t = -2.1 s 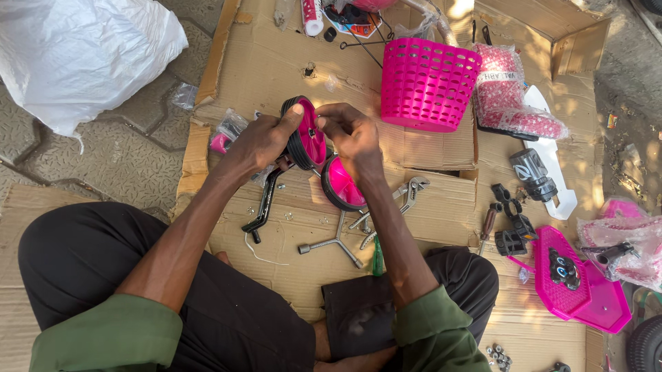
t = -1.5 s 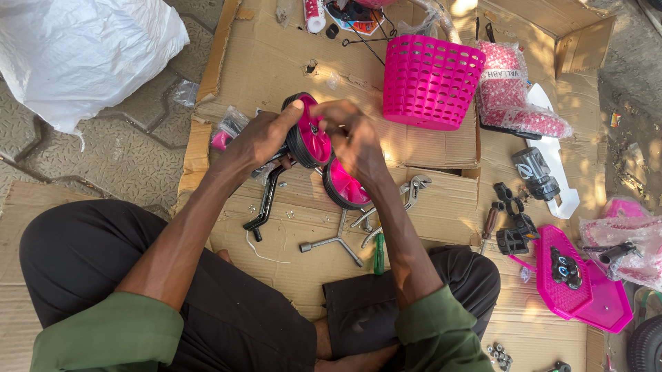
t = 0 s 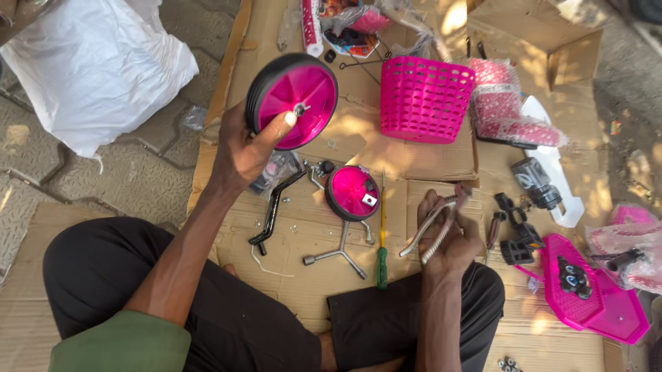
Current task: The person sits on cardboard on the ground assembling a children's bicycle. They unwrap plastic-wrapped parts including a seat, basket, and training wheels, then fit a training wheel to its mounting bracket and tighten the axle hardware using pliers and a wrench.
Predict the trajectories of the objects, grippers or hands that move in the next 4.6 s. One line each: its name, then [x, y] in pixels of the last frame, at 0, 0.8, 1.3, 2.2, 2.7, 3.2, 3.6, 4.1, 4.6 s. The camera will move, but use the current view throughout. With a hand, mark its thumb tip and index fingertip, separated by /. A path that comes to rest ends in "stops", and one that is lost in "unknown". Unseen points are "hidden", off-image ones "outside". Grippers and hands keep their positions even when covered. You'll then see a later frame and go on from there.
pink training wheel with black tire and bracket: [293, 101] [307, 116] [310, 119] [314, 123] [316, 125] [322, 132] [325, 129] [296, 130] [284, 137]
silver tongue-and-groove pliers: [441, 219] [343, 185] [343, 186] [345, 191] [345, 194] [327, 214] [330, 215] [329, 205] [361, 253]
left hand: [291, 121]/[292, 108] [305, 140]/[289, 115] [306, 142]/[292, 125] [308, 148]/[306, 132] [316, 139]/[300, 139] [320, 151]/[308, 125] [323, 148]/[313, 123] [280, 129]/[291, 123] [270, 140]/[276, 128]
right hand: [452, 214]/[443, 198] [338, 206]/[331, 186] [336, 205]/[334, 192] [339, 209]/[333, 197] [337, 209]/[330, 209] [327, 210]/[302, 226] [333, 208]/[304, 226] [321, 218]/[301, 241] [338, 246]/[320, 227]

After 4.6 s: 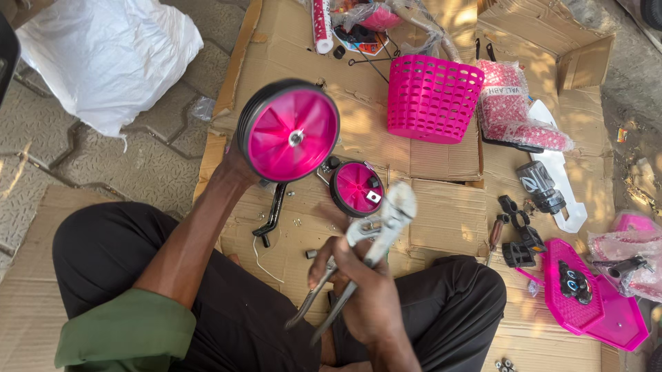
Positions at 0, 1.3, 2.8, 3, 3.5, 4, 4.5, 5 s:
pink training wheel with black tire and bracket: [290, 131] [289, 158] [295, 142] [303, 140] [322, 144] [333, 155] [334, 175] [319, 127]
silver tongue-and-groove pliers: [364, 248] [292, 241] [334, 247] [350, 250] [363, 219] [367, 225] [402, 206] [372, 230]
left hand: [276, 134]/[283, 122] [292, 135]/[304, 143] [286, 119]/[298, 118] [284, 112]/[297, 112] [311, 114]/[332, 110] [318, 121]/[332, 127] [325, 133]/[343, 138] [313, 88]/[336, 99]
right hand: [341, 240]/[323, 222] [306, 228]/[256, 231] [333, 223]/[300, 214] [338, 252]/[316, 226] [359, 243]/[345, 228] [358, 247]/[351, 250] [439, 218]/[409, 180] [376, 251]/[355, 222]

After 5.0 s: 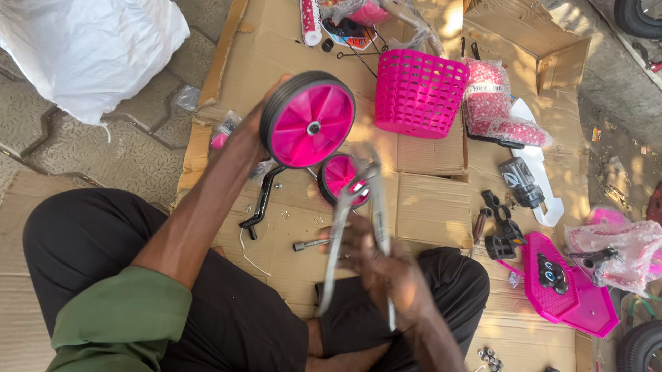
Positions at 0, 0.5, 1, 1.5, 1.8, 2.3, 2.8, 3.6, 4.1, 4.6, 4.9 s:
pink training wheel with black tire and bracket: [307, 120] [316, 135] [315, 139] [314, 141] [316, 145] [298, 119] [242, 87] [250, 84] [311, 66] [352, 74] [349, 74]
silver tongue-and-groove pliers: [360, 222] [338, 206] [341, 207] [337, 209] [337, 213] [327, 189] [318, 243] [326, 234] stops
small black plastic hub cap: hidden hidden hidden hidden hidden hidden hidden hidden [366, 103] [393, 96] [387, 98]
left hand: [302, 79]/[325, 92] [311, 101]/[320, 107] [307, 98]/[323, 106] [333, 120]/[326, 136] [338, 118]/[317, 141] [288, 87]/[303, 96] [232, 70]/[250, 64] [194, 49]/[246, 47] [260, 7]/[305, 27] [297, 31]/[333, 32] [308, 79]/[298, 48]
right hand: [364, 242]/[343, 214] [369, 236]/[314, 210] [365, 236]/[313, 209] [357, 244]/[316, 206] [338, 238]/[312, 210] [318, 218]/[315, 205] [320, 272]/[328, 228] [314, 161]/[318, 157] [358, 123]/[371, 98] [384, 122]/[409, 87] [379, 126]/[407, 91]

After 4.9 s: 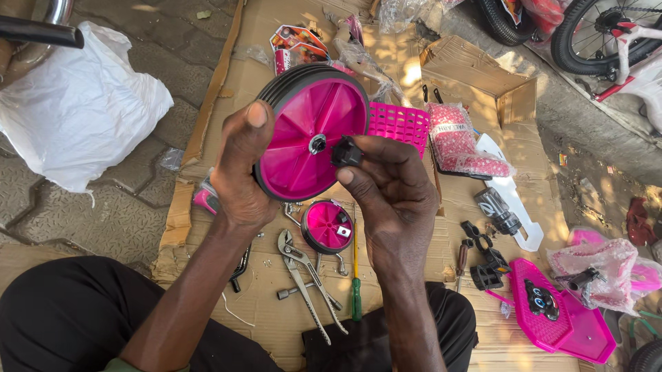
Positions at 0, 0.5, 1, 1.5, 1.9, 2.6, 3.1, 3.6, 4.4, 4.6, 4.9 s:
pink training wheel with black tire and bracket: [311, 134] [315, 136] [323, 139] [328, 139] [332, 138] [331, 140] [307, 132] [311, 134] [322, 139] [324, 140] [329, 140]
left hand: [274, 142]/[266, 115] [255, 115]/[312, 105] [306, 138]/[328, 139] [300, 126]/[329, 151] [316, 126]/[329, 159] [322, 124]/[327, 152] [240, 89]/[300, 86] [240, 103]/[287, 107] [270, 111]/[299, 141] [276, 133]/[307, 144] [295, 131]/[305, 171]
right hand: [343, 176]/[363, 145] [342, 176]/[361, 145] [336, 174]/[352, 143] [333, 172]/[344, 147] [336, 172]/[345, 152] [340, 170]/[344, 148] [357, 166]/[363, 140] [348, 167]/[356, 143] [342, 176]/[350, 153] stops

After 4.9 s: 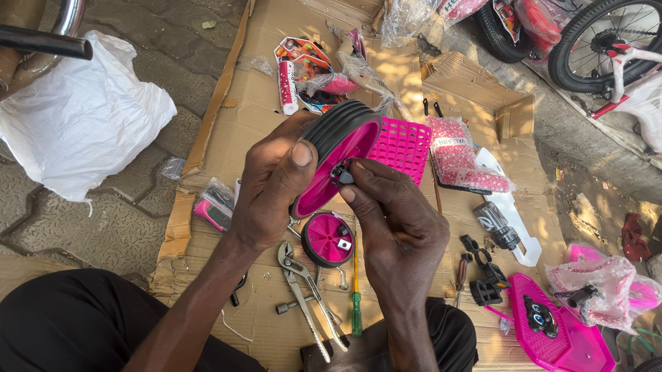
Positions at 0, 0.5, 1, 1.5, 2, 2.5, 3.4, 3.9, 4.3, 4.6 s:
pink training wheel with black tire and bracket: [335, 157] [339, 156] [336, 153] [333, 153] [322, 151] [326, 152] [328, 157] [333, 158] stops
small black plastic hub cap: [343, 175] [343, 175] [343, 172] [340, 169] [345, 163] [353, 162] [351, 166] [345, 165] stops
left hand: [302, 149]/[309, 186] [322, 160]/[352, 145] [313, 165]/[344, 160] [294, 145]/[325, 154] [263, 109]/[322, 101] [273, 103]/[324, 100] [286, 105]/[338, 114] [302, 111]/[348, 128] [303, 114]/[345, 135] [319, 122]/[338, 155]
right hand: [347, 193]/[354, 171] [346, 193]/[352, 176] [348, 189]/[354, 173] [342, 187]/[353, 165] [344, 184]/[358, 149] [354, 182]/[368, 152] [353, 182]/[363, 156] [347, 178]/[353, 155] [347, 180]/[350, 158] [347, 182]/[350, 160]

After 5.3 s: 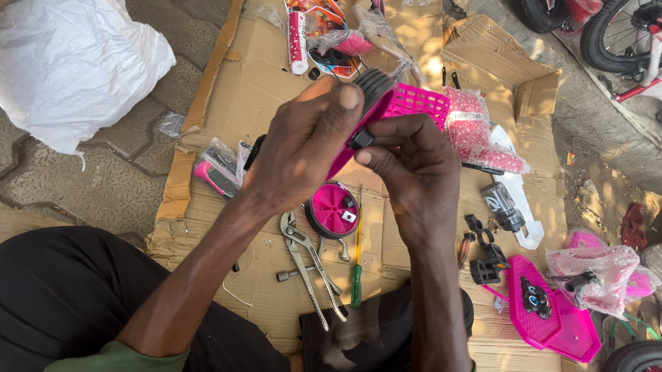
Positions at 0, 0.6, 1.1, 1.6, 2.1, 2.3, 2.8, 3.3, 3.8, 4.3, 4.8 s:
pink training wheel with black tire and bracket: [359, 120] [364, 128] [339, 142] [338, 143] [291, 105] [281, 126] [301, 178] [313, 172] [316, 173] stops
small black plastic hub cap: [361, 139] [358, 156] [342, 150] [343, 150] [383, 171] [369, 213] [343, 197] [328, 177] stops
left hand: [345, 95]/[337, 147] [352, 112]/[344, 159] [348, 110]/[329, 115] [331, 140]/[330, 116] [279, 88]/[270, 64] [273, 111]/[268, 103] [298, 199]/[286, 151] [313, 191]/[294, 150] [324, 187]/[295, 149] [319, 193]/[302, 149] [316, 187]/[303, 151]
right hand: [358, 154]/[376, 131] [351, 177]/[379, 87] [344, 154]/[355, 110] [341, 158]/[371, 128] [382, 184]/[387, 169] [368, 216]/[368, 207] [343, 202]/[346, 188] [327, 193]/[332, 168] [324, 191]/[326, 169] [331, 189]/[333, 170] [328, 190]/[333, 173]

